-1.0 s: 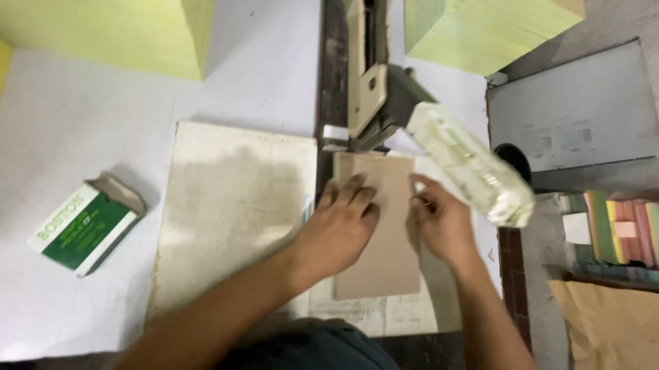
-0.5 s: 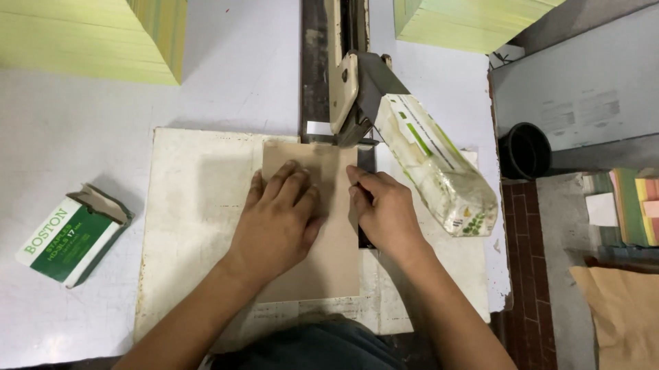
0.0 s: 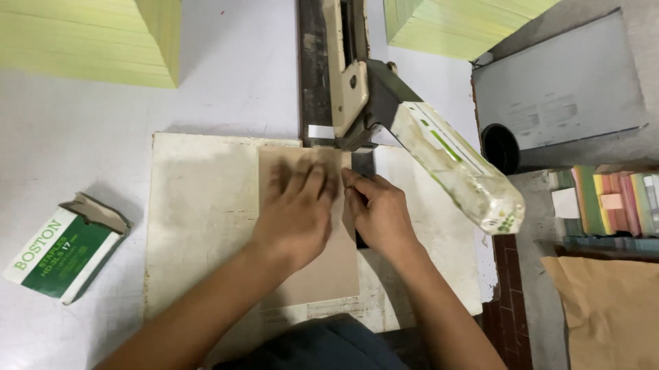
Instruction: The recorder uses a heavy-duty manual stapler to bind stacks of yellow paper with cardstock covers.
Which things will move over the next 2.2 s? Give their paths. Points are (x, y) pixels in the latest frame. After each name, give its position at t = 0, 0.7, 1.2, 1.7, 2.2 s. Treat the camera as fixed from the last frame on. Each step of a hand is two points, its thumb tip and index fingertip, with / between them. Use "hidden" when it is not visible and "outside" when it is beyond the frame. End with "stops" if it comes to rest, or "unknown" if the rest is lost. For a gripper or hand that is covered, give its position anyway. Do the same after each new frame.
paper pad with brown cardstock cover: (308, 226) (305, 228) (306, 220) (312, 225) (325, 269)
heavy-duty stapler lever with wrapped handle: (454, 165) (454, 165) (409, 193) (380, 201) (413, 151)
left hand: (325, 216)/(328, 173) (331, 207)/(328, 168) (333, 198)/(326, 165) (332, 199)/(334, 167) (316, 209)/(312, 193)
right hand: (351, 192)/(345, 171) (355, 193)/(353, 176) (389, 205)/(406, 198) (349, 190)/(356, 185) (401, 245)/(390, 215)

